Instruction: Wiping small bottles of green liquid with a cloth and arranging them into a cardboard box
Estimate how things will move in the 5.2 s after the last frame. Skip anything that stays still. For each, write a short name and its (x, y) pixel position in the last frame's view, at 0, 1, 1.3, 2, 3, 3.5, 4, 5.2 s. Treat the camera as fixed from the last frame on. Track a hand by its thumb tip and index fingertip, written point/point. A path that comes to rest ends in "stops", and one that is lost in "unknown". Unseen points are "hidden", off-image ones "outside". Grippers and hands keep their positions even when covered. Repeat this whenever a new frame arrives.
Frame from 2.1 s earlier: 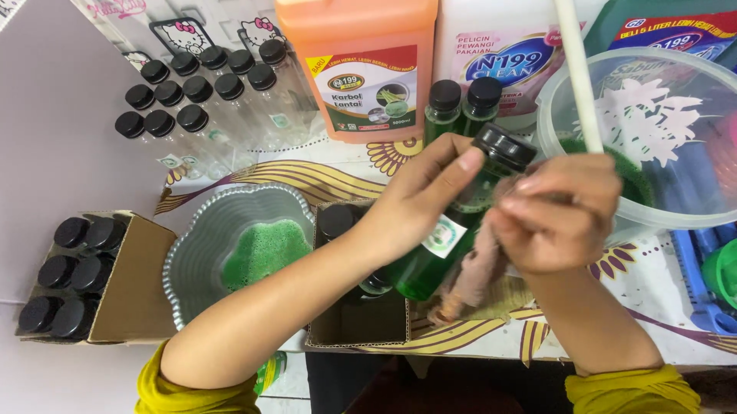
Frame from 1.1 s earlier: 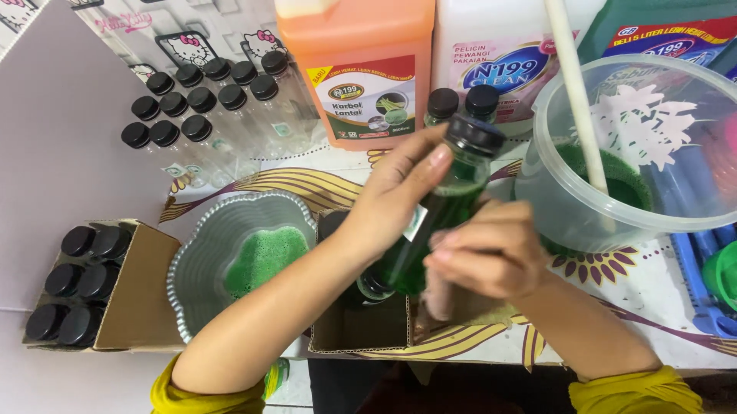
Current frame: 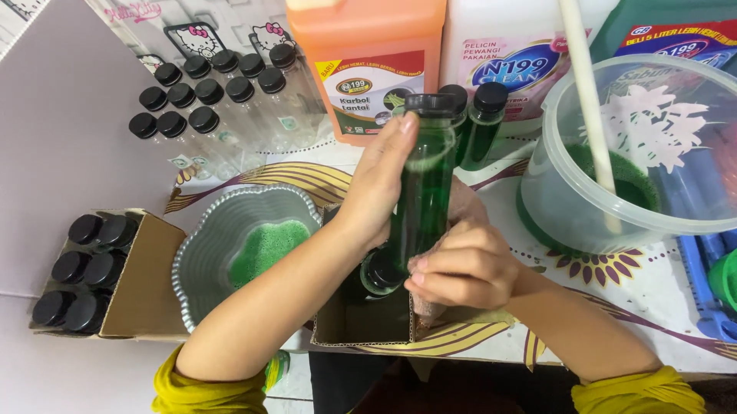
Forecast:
small black-capped bottle of green liquid: (424, 187) (435, 196) (430, 193) (446, 203) (460, 229) (439, 201) (477, 223) (399, 172)
pinkish-brown cloth: (443, 270) (443, 291) (453, 270) (452, 283) (476, 276) (441, 292) (488, 275) (444, 289)
left hand: (413, 118)/(435, 123) (429, 132)/(459, 137) (420, 131)/(442, 129) (448, 153)/(468, 150) (483, 202)/(474, 191) (424, 138)/(454, 128) (481, 192)/(504, 162) (406, 144)/(389, 77)
right hand: (407, 279)/(412, 283) (426, 268)/(433, 265) (416, 286)/(420, 283) (443, 230)/(457, 226) (507, 207)/(526, 198) (442, 244)/(463, 248) (542, 191)/(575, 186) (446, 204)/(418, 206)

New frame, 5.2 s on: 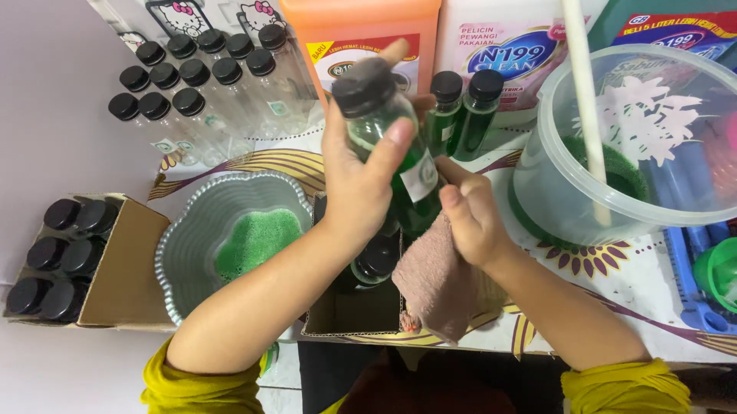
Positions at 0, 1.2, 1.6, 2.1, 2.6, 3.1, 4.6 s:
small black-capped bottle of green liquid: (397, 153) (396, 125) (406, 108) (416, 132) (473, 179) (466, 173) (490, 185)
pinkish-brown cloth: (440, 276) (449, 241) (451, 247) (484, 258) (492, 239) (474, 239) (446, 209)
left hand: (407, 122)/(390, 51) (406, 121)/(332, 85) (440, 127)/(380, 73) (430, 117)/(394, 79) (484, 195)/(473, 136) (491, 183)/(476, 120) (351, 275)/(362, 254)
right hand: (444, 188)/(414, 192) (488, 132)/(477, 142) (482, 128)/(482, 141) (474, 176)/(497, 187) (506, 131)/(531, 148) (500, 144)/(516, 158) (518, 192)/(540, 110)

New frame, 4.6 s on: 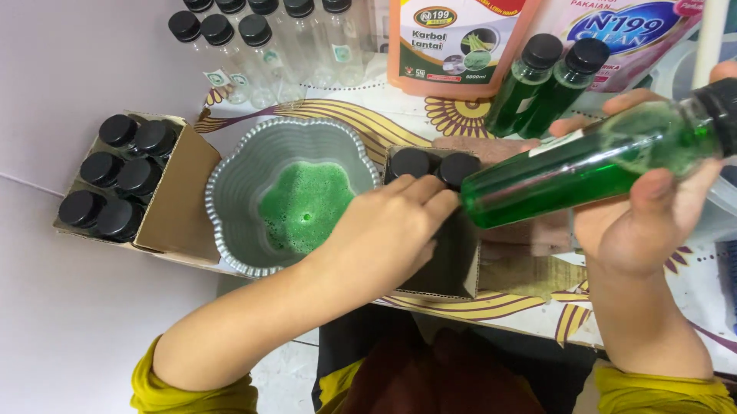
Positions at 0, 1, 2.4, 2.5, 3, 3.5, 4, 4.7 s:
small black-capped bottle of green liquid: (599, 159) (460, 208) (454, 220) stops
pinkish-brown cloth: (524, 219) (524, 219) (524, 219) (524, 219) (524, 219) (584, 195) (588, 203) (553, 212)
small black-capped bottle of green liquid: (522, 86) (522, 86) (522, 86) (522, 86) (522, 86) (531, 85) (503, 100) (499, 112)
left hand: (421, 235)/(439, 215) (400, 234)/(423, 196) (459, 237)/(458, 165) (458, 236)/(464, 169) (467, 236)/(468, 162) (533, 103)/(566, 34) (510, 104)/(511, 62) (527, 121)/(506, 19)
right hand: (649, 168)/(689, 79) (447, 244)/(452, 189) (466, 191)/(463, 130) (495, 172)/(494, 126) (484, 193)/(483, 138) (552, 164)/(562, 151) (522, 180)/(558, 156) (544, 170)/(542, 142)

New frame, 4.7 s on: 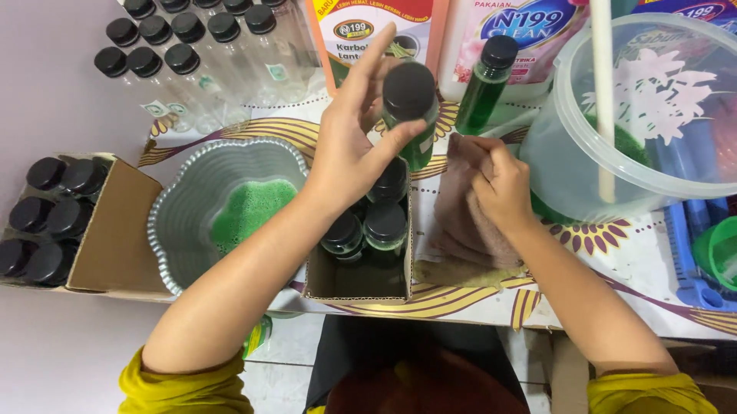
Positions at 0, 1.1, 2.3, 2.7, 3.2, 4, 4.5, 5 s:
pinkish-brown cloth: (466, 207) (476, 174) (473, 200) (460, 198) (468, 187) (481, 113) (481, 152) (474, 164)
small black-capped bottle of green liquid: (411, 117) (429, 159) (433, 172) (427, 165) (417, 174) (433, 169) (439, 175) (435, 170)
left hand: (428, 124)/(386, 32) (442, 184)/(444, 121) (443, 198)/(450, 144) (437, 188)/(447, 134) (440, 201)/(439, 133) (430, 162)/(425, 109) (432, 167)/(432, 122) (451, 216)/(462, 126)
right hand: (477, 166)/(469, 139) (487, 140)/(471, 136) (475, 137)/(449, 141) (446, 159)/(426, 166) (448, 158)/(431, 163) (441, 154)/(448, 156) (491, 129)/(489, 128) (473, 143)/(477, 152)

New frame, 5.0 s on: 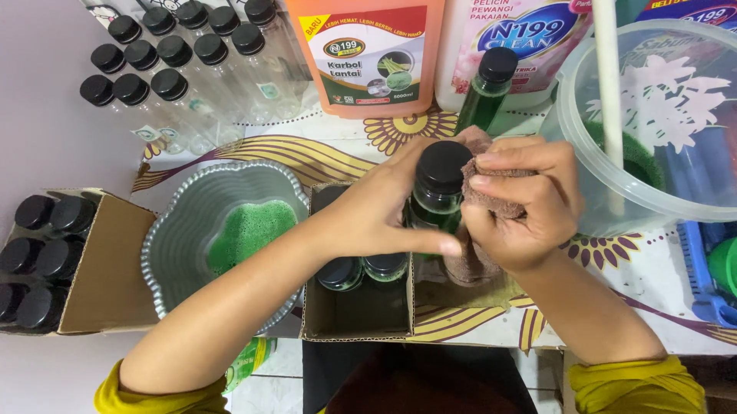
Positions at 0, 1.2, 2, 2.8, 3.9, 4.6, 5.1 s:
pinkish-brown cloth: (481, 219) (484, 229) (475, 228) (501, 230) (517, 254) (487, 233) (488, 228)
small black-capped bottle of green liquid: (438, 198) (447, 188) (444, 181) (452, 184) (468, 223) (436, 175) (440, 177)
left hand: (457, 254)/(466, 153) (436, 208)/(434, 127) (454, 212)/(450, 108) (446, 205)/(439, 103) (457, 255)/(474, 191) (448, 192)/(442, 126) (443, 202)/(438, 139)
right hand: (478, 173)/(483, 185) (502, 153)/(506, 151) (499, 179)/(504, 172) (497, 162)/(482, 130) (522, 183)/(470, 189) (499, 168)/(475, 139) (504, 151)/(480, 138)

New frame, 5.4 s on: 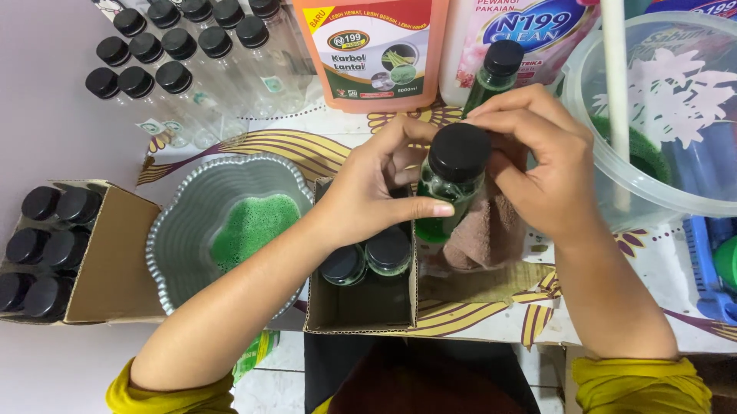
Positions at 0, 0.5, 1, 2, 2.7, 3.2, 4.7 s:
pinkish-brown cloth: (486, 224) (482, 218) (472, 236) (436, 178) (442, 179) (462, 181) (439, 193)
small black-capped bottle of green liquid: (447, 186) (452, 201) (444, 182) (512, 155) (508, 159) (509, 164) (484, 187)
left hand: (450, 214)/(443, 146) (444, 237)/(432, 90) (445, 207)/(442, 117) (439, 120)/(437, 102) (455, 130)/(454, 109) (469, 139)/(473, 124) (493, 196)/(473, 112)
right hand: (493, 141)/(470, 123) (462, 151)/(481, 156) (436, 249)/(452, 117) (530, 181)/(517, 79) (534, 159)/(515, 106) (503, 171)/(509, 106) (505, 202)/(493, 100)

